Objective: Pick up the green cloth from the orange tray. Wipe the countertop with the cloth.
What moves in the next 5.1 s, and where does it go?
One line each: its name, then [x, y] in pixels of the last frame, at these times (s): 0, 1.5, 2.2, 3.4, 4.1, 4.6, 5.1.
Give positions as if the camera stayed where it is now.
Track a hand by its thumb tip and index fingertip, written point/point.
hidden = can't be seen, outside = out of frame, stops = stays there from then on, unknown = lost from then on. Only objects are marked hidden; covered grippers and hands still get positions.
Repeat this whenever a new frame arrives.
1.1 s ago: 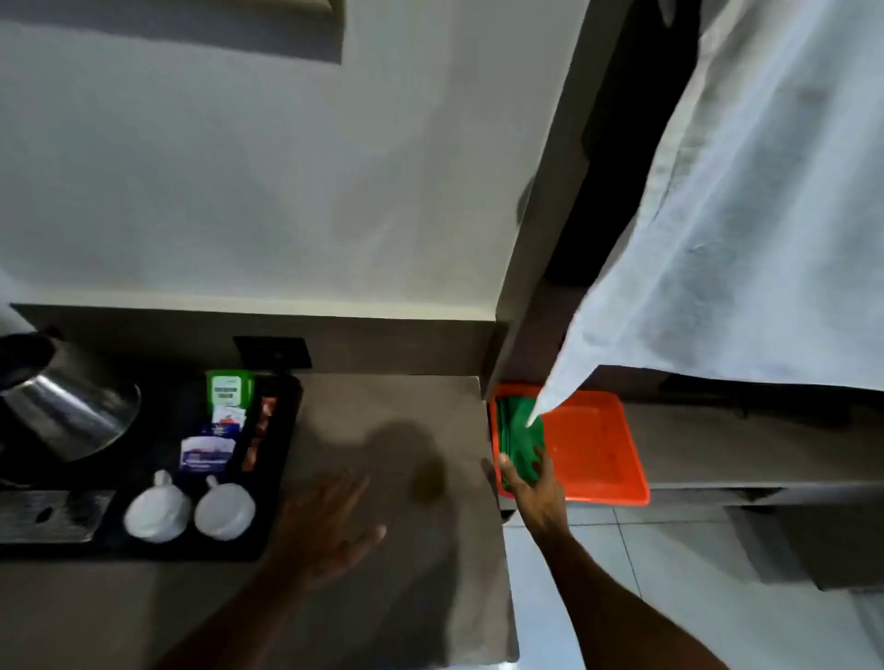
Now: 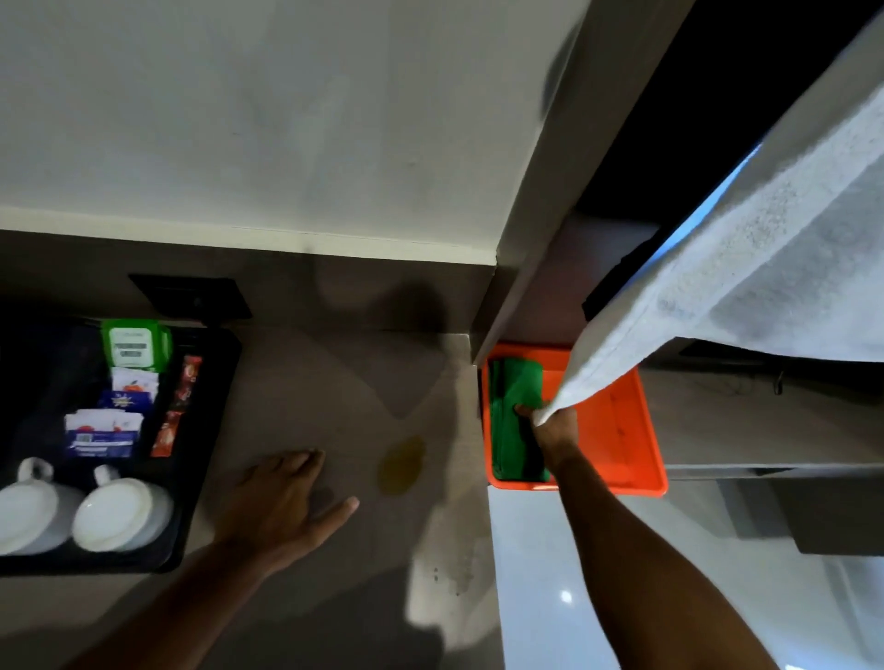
green cloth: [518, 420] [372, 439] [378, 422] [350, 431] [439, 598] [421, 396] [402, 522]
left hand: [358, 500]/[316, 453] [286, 555]/[264, 484] [283, 557]/[263, 487] [302, 571]/[250, 484] [293, 572]/[273, 490] [293, 570]/[264, 485] [287, 587]/[268, 500]
right hand: [522, 416]/[527, 421] [335, 462]/[342, 425] [337, 442]/[344, 407] [306, 462]/[306, 426] [407, 629]/[411, 573] [391, 414]/[392, 382] [351, 562]/[361, 501]

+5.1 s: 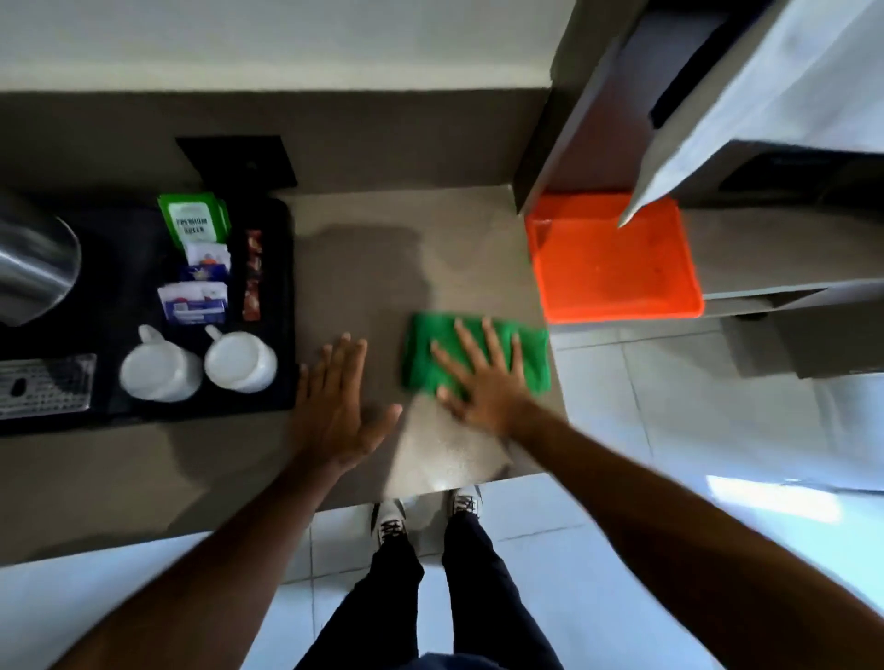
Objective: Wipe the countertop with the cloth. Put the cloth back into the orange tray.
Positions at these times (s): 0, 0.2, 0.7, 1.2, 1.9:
green cloth: [477, 355] [489, 439] [477, 463] [593, 274] [571, 267]
left hand: [397, 406]/[360, 348] [425, 415]/[390, 352] [489, 345]/[460, 264] [530, 270]/[488, 196] [503, 242]/[446, 175]
right hand: [439, 390]/[436, 345] [453, 511]/[444, 435] [498, 468]/[464, 447] [609, 275]/[594, 255] [593, 258]/[587, 255]

